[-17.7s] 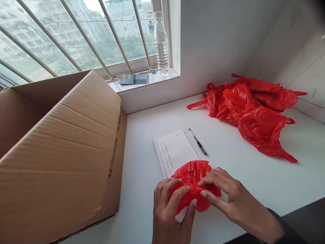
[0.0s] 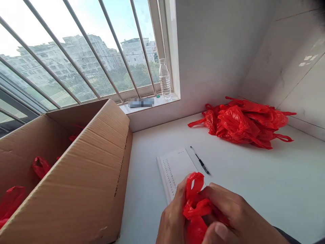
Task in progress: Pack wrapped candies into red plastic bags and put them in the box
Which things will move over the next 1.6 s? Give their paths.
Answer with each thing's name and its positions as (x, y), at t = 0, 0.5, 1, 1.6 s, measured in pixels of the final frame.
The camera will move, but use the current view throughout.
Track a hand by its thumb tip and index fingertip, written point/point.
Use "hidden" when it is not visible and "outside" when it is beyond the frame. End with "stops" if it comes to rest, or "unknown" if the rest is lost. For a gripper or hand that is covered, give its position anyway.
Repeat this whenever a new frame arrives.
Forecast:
red plastic bag with wrapped candies: (197, 211) (202, 213) (202, 218) (196, 220)
right hand: (199, 211)/(201, 220) (202, 207)/(201, 197) (204, 191)/(198, 183) (201, 227)/(187, 195)

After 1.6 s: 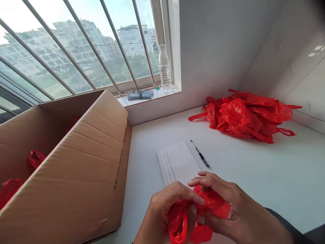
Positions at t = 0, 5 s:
red plastic bag with wrapped candies: (197, 213) (184, 186)
left hand: (199, 210)/(205, 210) (149, 223)/(149, 204)
right hand: (201, 219)/(187, 189) (200, 205)/(194, 195)

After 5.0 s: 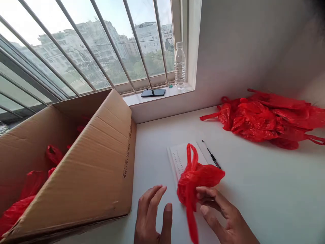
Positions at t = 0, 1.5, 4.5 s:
red plastic bag with wrapped candies: (196, 182) (202, 192) (188, 212)
left hand: (160, 211)/(161, 194) (181, 190)/(174, 178) unknown
right hand: (212, 202)/(206, 192) (229, 187)/(226, 179) (192, 191)/(195, 199)

